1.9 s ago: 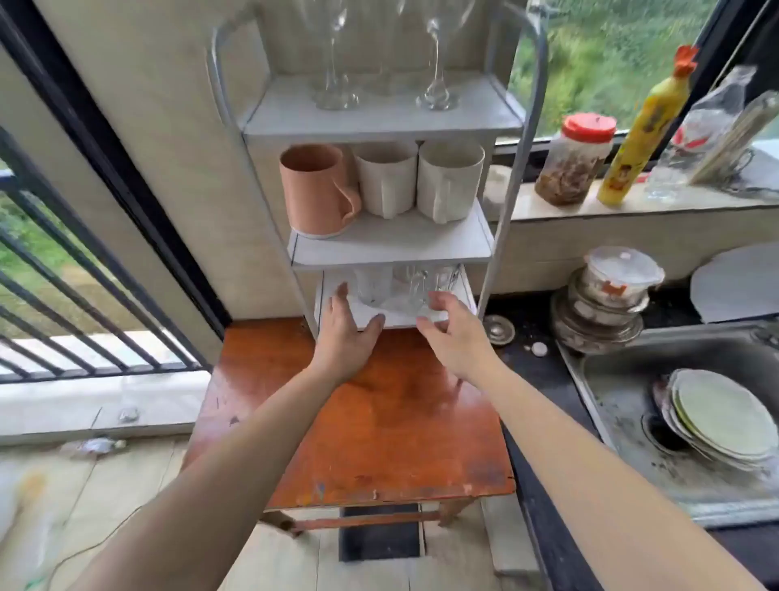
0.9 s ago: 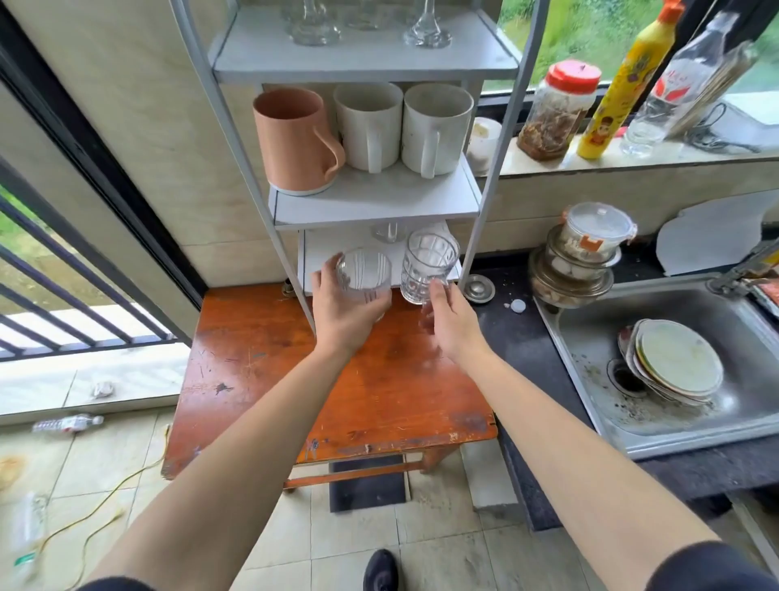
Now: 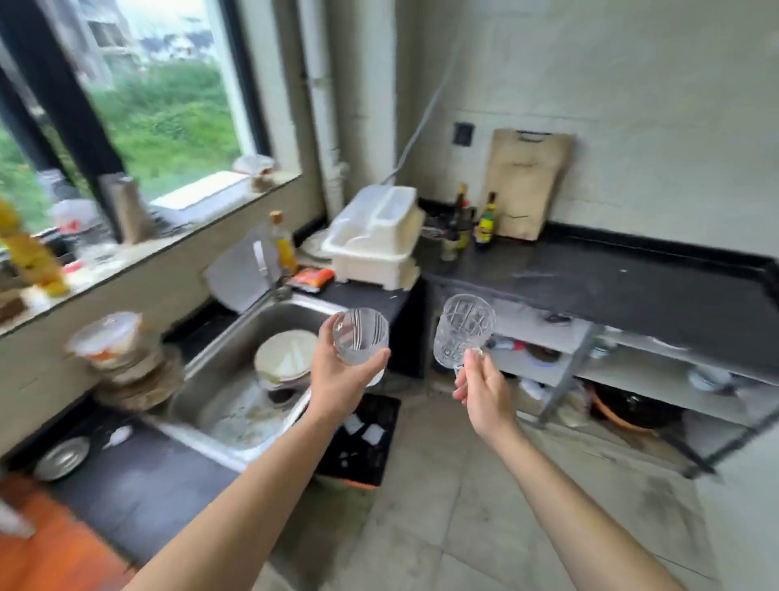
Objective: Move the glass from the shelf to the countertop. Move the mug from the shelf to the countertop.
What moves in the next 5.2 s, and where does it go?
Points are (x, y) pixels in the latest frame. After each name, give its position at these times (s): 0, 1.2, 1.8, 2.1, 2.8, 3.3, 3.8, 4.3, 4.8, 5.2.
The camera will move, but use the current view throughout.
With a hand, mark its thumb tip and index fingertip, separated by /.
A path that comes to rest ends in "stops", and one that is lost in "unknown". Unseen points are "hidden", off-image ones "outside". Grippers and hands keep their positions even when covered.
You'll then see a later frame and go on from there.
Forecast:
ribbed glass mug: (360, 335) (739, 203) (734, 222) (723, 243) (728, 254) stops
grid-patterned glass mug: (463, 330) outside outside (773, 254) (767, 265) stops
left hand: (391, 354)/(353, 316) (765, 209)/(738, 187) (757, 224)/(733, 210) (745, 242)/(720, 231) (753, 252)/(724, 242) (751, 254)/(723, 240) (686, 157)/(667, 146) (575, 169)/(544, 157) (415, 272)/(349, 270) (117, 386)/outside
right hand: (469, 350)/(461, 380) outside outside outside/(767, 262) (774, 265)/(763, 268) outside (717, 156)/(721, 148) (575, 153)/(566, 135) (398, 246)/(370, 210) (171, 321)/(120, 267)

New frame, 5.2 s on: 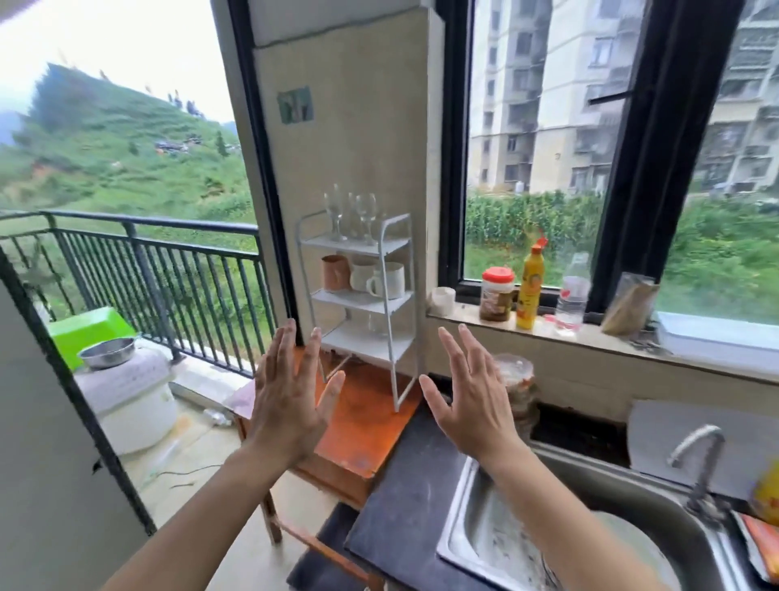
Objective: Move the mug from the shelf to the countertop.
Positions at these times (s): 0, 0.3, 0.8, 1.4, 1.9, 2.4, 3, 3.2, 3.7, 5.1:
salmon-pink ceramic mug: (335, 272) (335, 272) (335, 272) (327, 271) (318, 280) (305, 297) (415, 348) (486, 381) hidden hidden
white ceramic mug with print: (389, 280) (389, 280) (389, 280) (384, 282) (365, 282) (344, 301) (466, 387) (575, 471) hidden hidden
left hand: (338, 372)/(316, 330) (333, 295)/(313, 270) (331, 284)/(327, 274) (339, 265)/(341, 266) (314, 276)/(321, 281) (298, 301)/(300, 310) (403, 355)/(401, 367) (472, 394)/(467, 408) unknown
right hand: (423, 379)/(445, 328) (398, 295)/(415, 260) (349, 295)/(366, 280) (360, 287)/(362, 281) (357, 285)/(354, 295) (346, 305)/(341, 324) (458, 411)/(439, 420) (552, 507)/(529, 516) unknown

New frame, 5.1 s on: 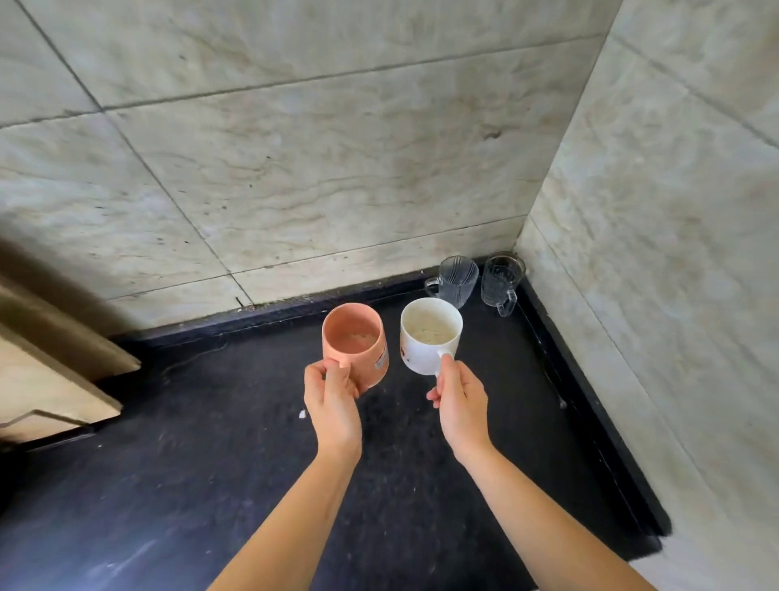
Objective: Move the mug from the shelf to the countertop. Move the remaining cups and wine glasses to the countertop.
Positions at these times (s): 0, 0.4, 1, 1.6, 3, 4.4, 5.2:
salmon-pink ceramic mug: (355, 345) (372, 326) (368, 310) (364, 320) stops
white ceramic mug with print: (430, 335) (419, 316) (412, 300) stops
left hand: (336, 368)/(340, 374) (362, 345)/(364, 348) (361, 328)/(362, 332) (231, 294)/(200, 270) unknown
right hand: (446, 356)/(440, 392) (431, 332)/(426, 356) (423, 319)/(415, 338) (325, 254)/(339, 225) unknown

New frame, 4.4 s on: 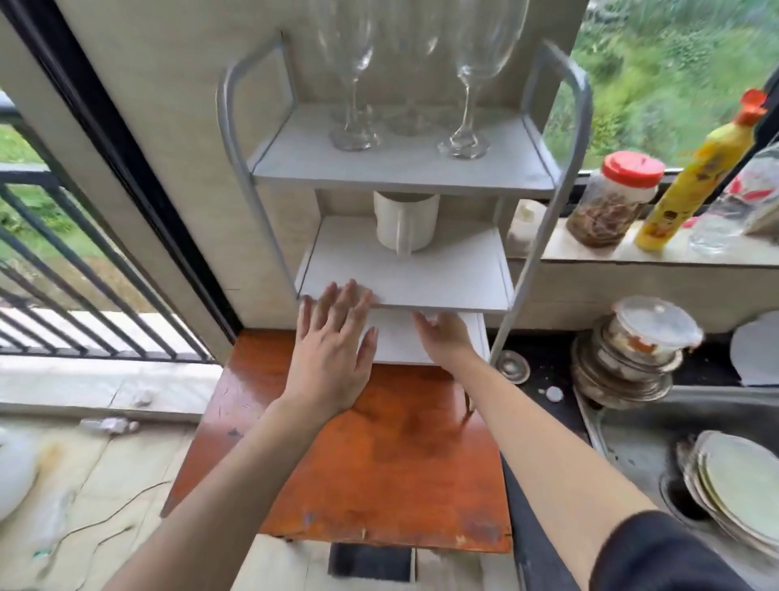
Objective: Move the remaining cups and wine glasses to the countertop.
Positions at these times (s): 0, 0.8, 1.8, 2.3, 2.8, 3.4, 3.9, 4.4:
white ceramic mug: (405, 221) (405, 221) (524, 358) outside hidden hidden hidden hidden
curved clear glass mug: hidden (439, 348) (630, 520) hidden hidden hidden hidden hidden
left hand: (372, 329)/(365, 292) (393, 275)/(378, 255) (531, 389)/(501, 418) outside unknown
right hand: (416, 313)/(423, 340) (448, 370)/(438, 381) (613, 552)/(593, 570) unknown

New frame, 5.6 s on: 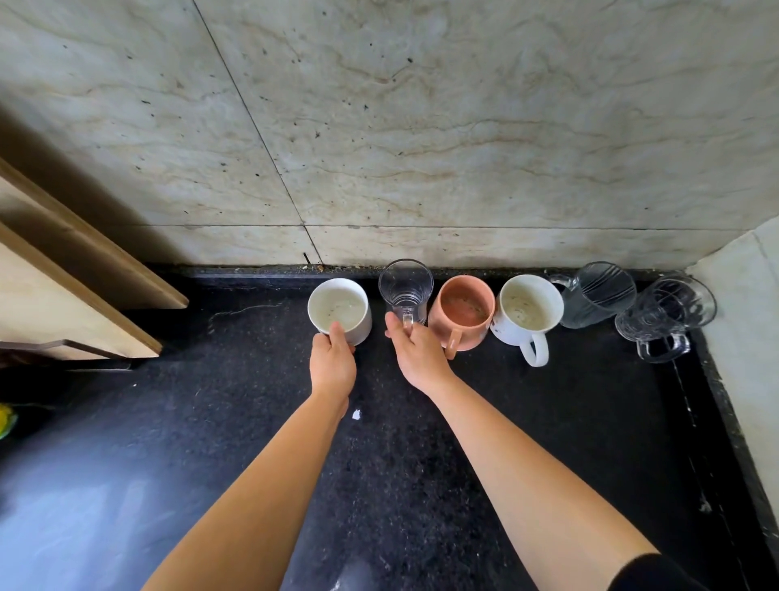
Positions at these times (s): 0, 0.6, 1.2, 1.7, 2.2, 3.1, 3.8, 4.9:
left hand: (334, 324)/(343, 336) (215, 350)/(161, 294) unknown
right hand: (390, 314)/(391, 347) (398, 294)/(425, 218) unknown

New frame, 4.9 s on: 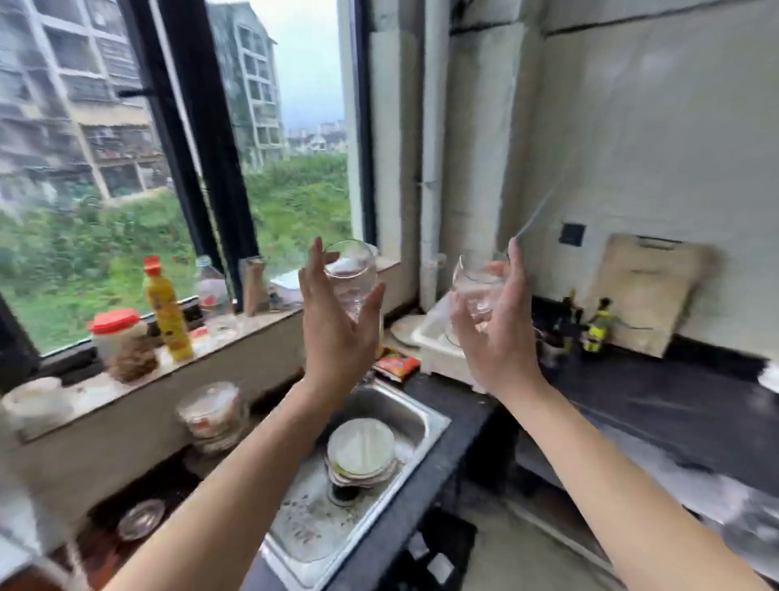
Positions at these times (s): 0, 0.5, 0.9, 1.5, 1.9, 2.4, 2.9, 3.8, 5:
clear wine glass: (352, 283) (707, 324) outside outside outside outside outside outside hidden
clear wine glass: (480, 292) outside outside outside outside outside outside outside hidden
left hand: (379, 287)/(319, 245) (739, 336)/(693, 286) outside outside outside outside outside outside (713, 330)/(695, 283)
right hand: (460, 291)/(517, 237) outside outside outside outside outside outside outside (693, 305)/(676, 255)

